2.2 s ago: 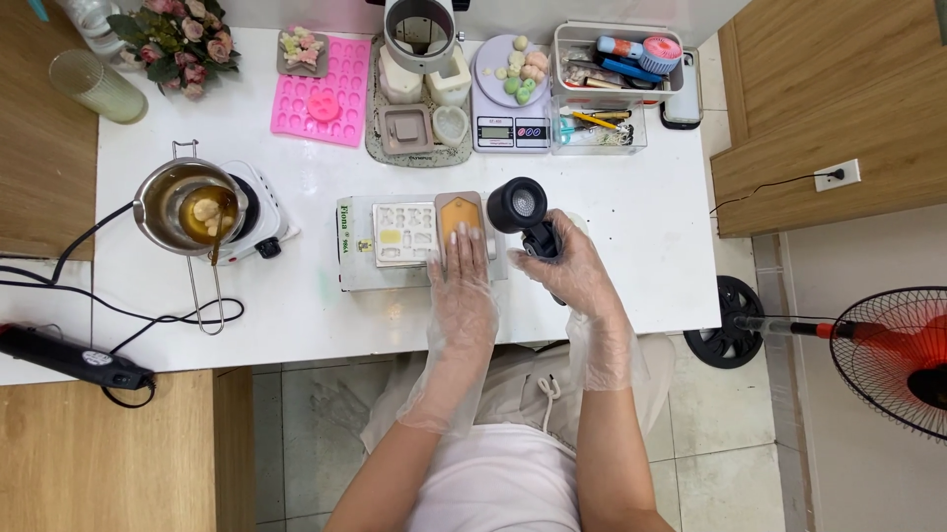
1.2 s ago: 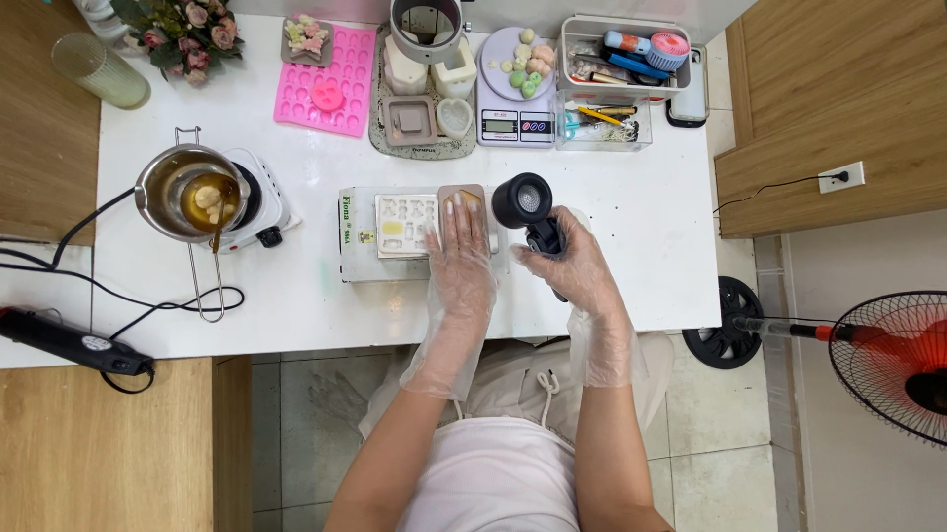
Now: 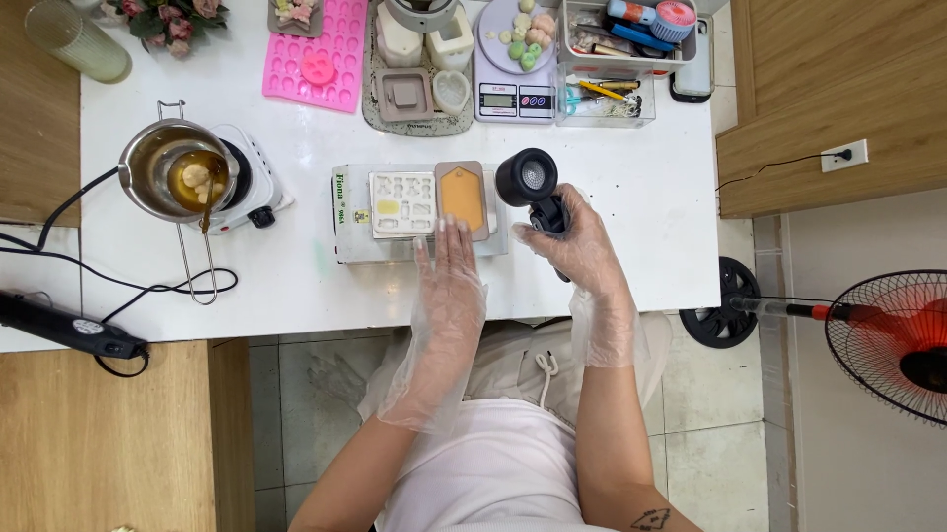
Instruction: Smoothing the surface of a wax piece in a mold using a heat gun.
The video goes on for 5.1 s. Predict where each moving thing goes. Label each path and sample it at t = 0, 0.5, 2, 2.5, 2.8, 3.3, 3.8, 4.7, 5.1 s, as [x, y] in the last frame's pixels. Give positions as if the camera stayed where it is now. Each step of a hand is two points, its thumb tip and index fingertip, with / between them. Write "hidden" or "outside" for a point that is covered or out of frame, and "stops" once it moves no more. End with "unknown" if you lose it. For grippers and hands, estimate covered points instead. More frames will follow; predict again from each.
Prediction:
black handheld blower fan: [537, 197] [535, 196] [537, 190] [538, 189] [526, 190] [514, 191] [514, 182] [525, 189] [526, 188]
left hand: [473, 277]/[461, 225] [481, 263]/[473, 212] [511, 227]/[473, 165] [512, 228]/[475, 166] [507, 237]/[468, 165] [508, 244]/[462, 170] [478, 215]/[458, 167] [494, 235]/[462, 177] [472, 232]/[466, 182]
right hand: [516, 230]/[536, 207] [515, 229]/[536, 205] [517, 221]/[537, 198] [519, 222]/[538, 199] [513, 223]/[528, 192] [503, 225]/[513, 196] [501, 217]/[515, 187] [508, 222]/[526, 195] [509, 221]/[527, 195]

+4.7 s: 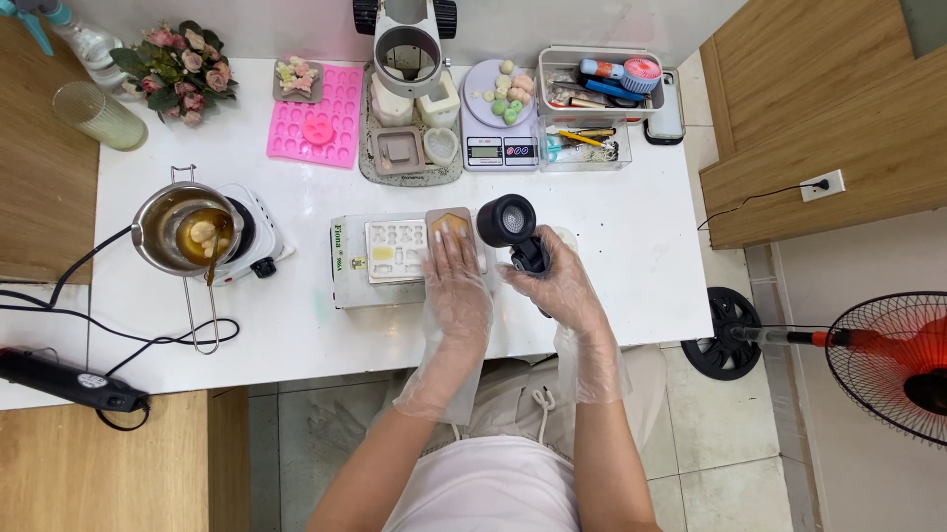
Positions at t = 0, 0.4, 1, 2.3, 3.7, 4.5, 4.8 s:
black handheld blower fan: [516, 239] [517, 239] [513, 239] [545, 231] [492, 238] [486, 256] [488, 254]
left hand: [491, 282]/[458, 228] [469, 279]/[462, 233] [470, 295]/[462, 249] [467, 279]/[455, 237] [473, 288]/[460, 243] [470, 281]/[457, 243] [466, 280]/[447, 238]
right hand: [502, 271]/[518, 245] [503, 269]/[519, 245] [500, 272]/[513, 246] [531, 267]/[546, 236] [485, 277]/[493, 249] [480, 292]/[488, 261] [480, 291]/[482, 257]

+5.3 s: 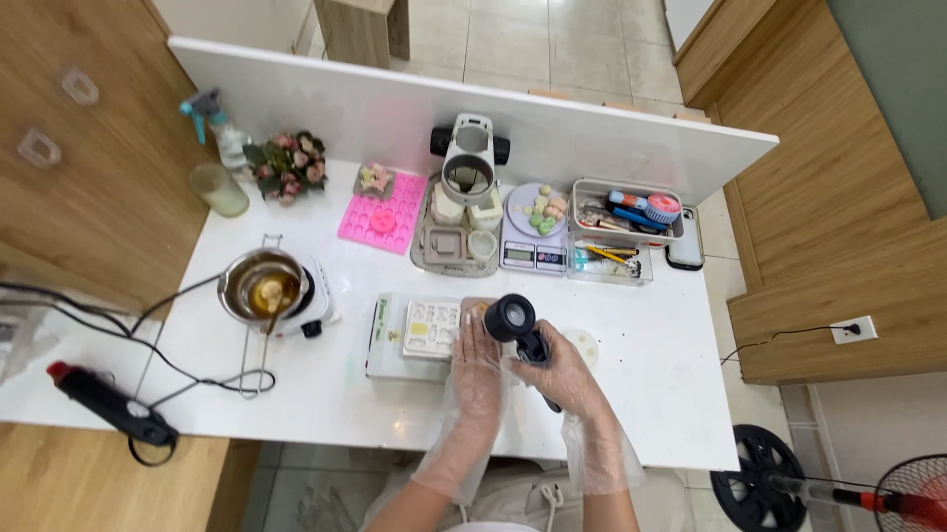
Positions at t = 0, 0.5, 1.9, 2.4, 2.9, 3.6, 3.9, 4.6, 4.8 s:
black handheld blower fan: [519, 332] [538, 327] [521, 331] [522, 328] [513, 327] [510, 333] [512, 326] [518, 315] [511, 333]
left hand: [489, 359]/[486, 320] [499, 355]/[492, 310] [494, 356]/[488, 314] [498, 356]/[487, 312] [470, 337]/[482, 311] [467, 344]/[482, 319] [489, 360]/[486, 320] [508, 364]/[493, 319] [503, 354]/[486, 317]
right hand: [510, 361]/[517, 330] [522, 354]/[534, 332] [509, 361]/[518, 336] [509, 359]/[518, 331] [497, 364]/[512, 339] [497, 357]/[513, 343] [502, 354]/[512, 336] [524, 342]/[518, 303] [525, 358]/[522, 328]

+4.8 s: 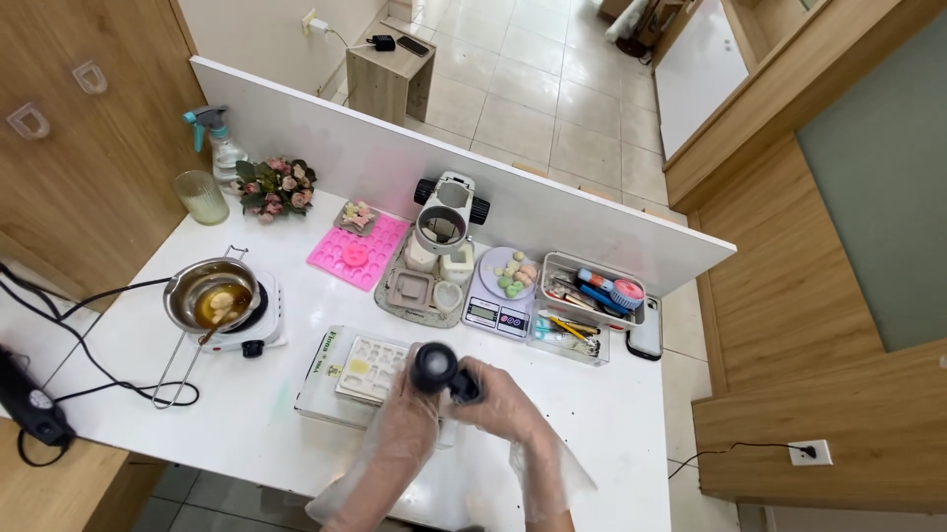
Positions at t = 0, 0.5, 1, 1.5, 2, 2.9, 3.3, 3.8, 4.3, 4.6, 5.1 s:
black handheld blower fan: [445, 375] [465, 360] [456, 362] [455, 363] [456, 374] [470, 369] stops
left hand: [439, 400]/[430, 358] [436, 401]/[434, 355] [432, 388]/[430, 345] [433, 418]/[427, 368] [433, 462]/[412, 403] [387, 389]/[408, 401] [401, 388]/[409, 397] [400, 391]/[411, 397] [409, 394]/[422, 406] [439, 396]/[442, 408] [439, 396]/[438, 411]

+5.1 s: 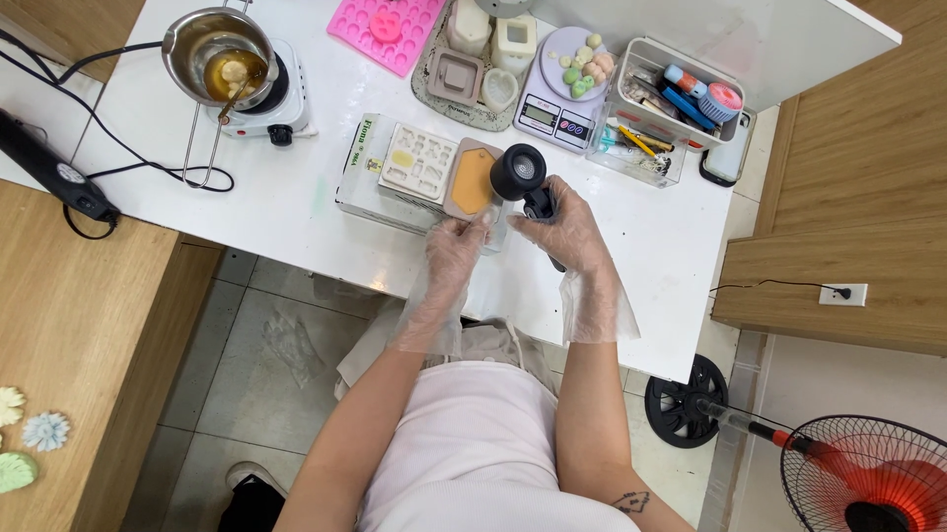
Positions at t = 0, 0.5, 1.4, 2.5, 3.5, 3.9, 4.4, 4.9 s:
black handheld blower fan: [528, 188] [528, 189] [520, 183] [504, 187] [549, 176] [548, 172] [554, 179] [494, 182]
taupe mold with orange wax: [473, 180] [476, 180] [473, 201] [469, 204] [477, 184] stops
left hand: [488, 217]/[485, 232] [488, 221]/[480, 237] [454, 229]/[461, 239] [429, 219]/[453, 222] [483, 214]/[490, 261] [500, 226]/[494, 179] [507, 106]/[470, 57] [446, 72]/[386, 38]
right hand: [512, 221]/[528, 198] [511, 223]/[526, 197] [500, 216]/[511, 187] [490, 221]/[500, 194] [526, 202]/[542, 177] [526, 199]/[543, 171] [521, 197]/[529, 176] [455, 203]/[462, 189]

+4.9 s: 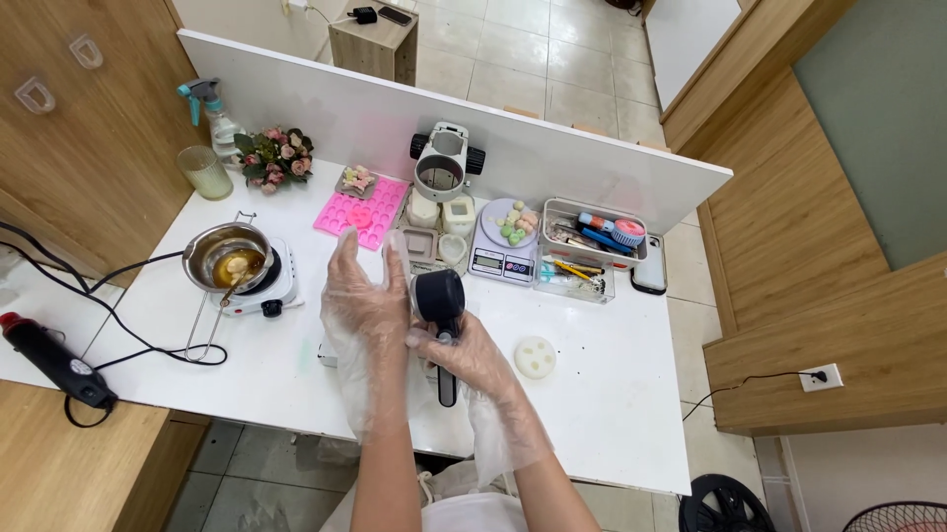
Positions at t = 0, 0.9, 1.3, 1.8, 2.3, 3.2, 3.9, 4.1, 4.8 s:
black handheld blower fan: [442, 316] [406, 328] [403, 335] [493, 305] [497, 318] [498, 325] [501, 321] [494, 321] [121, 397]
left hand: [393, 246]/[349, 232] [350, 258]/[314, 251] [392, 255]/[322, 246] [475, 384]/[439, 299] [486, 392]/[475, 328] [449, 356]/[448, 307] [445, 354]/[446, 309] [451, 353]/[446, 306] [442, 368]/[437, 333]
right hand: [413, 338]/[420, 327] [389, 357]/[397, 348] [398, 373]/[404, 354] [474, 336]/[478, 318] [482, 342]/[490, 326] [483, 348]/[490, 333] [488, 344]/[493, 329] [489, 344]/[494, 329] [363, 411]/[369, 378]

